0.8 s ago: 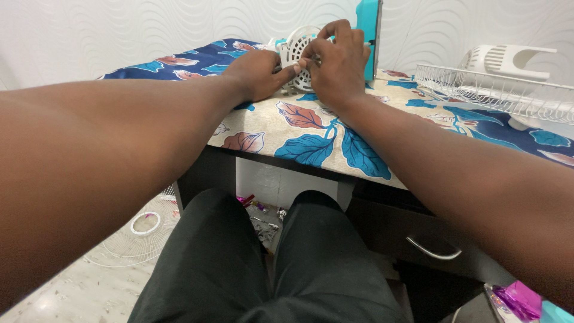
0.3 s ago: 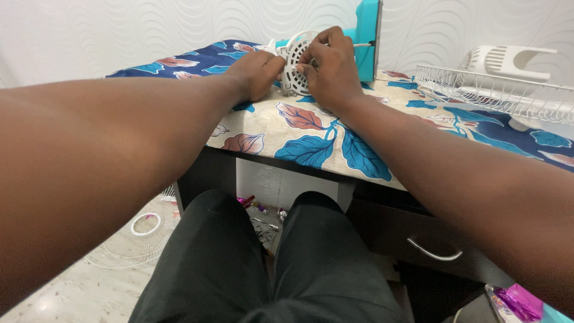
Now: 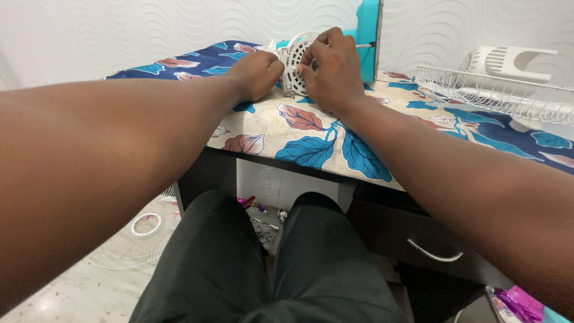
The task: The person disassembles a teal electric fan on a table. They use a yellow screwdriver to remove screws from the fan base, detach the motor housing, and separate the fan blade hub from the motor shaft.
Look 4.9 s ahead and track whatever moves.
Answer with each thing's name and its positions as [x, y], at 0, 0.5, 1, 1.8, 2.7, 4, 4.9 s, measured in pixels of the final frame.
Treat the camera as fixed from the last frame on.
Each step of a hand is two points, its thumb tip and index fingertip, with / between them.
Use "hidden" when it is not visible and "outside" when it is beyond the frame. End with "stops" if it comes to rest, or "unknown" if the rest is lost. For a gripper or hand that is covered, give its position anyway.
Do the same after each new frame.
teal electric fan with white motor cover: [299, 57] [298, 57] [297, 58] [296, 57] [295, 56] [281, 49] [287, 48]
left hand: [277, 67]/[274, 77] [279, 69]/[277, 74] [283, 67]/[278, 76] [284, 66]/[278, 76] [285, 66]/[276, 75] [271, 49]/[251, 67] [279, 70]/[253, 68]
right hand: [301, 71]/[305, 68] [301, 73]/[306, 70] [302, 72]/[304, 68] [302, 72]/[304, 68] [300, 70]/[303, 65] [318, 68]/[322, 65] [314, 61]/[316, 52]

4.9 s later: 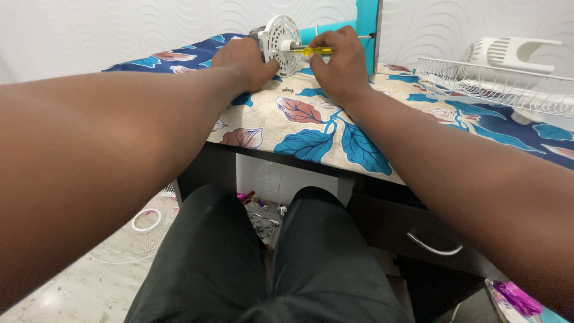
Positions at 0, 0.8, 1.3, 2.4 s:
right hand: [313, 57]/[314, 47] [310, 49]/[315, 40] [311, 44]/[326, 54] [318, 47]/[330, 36]

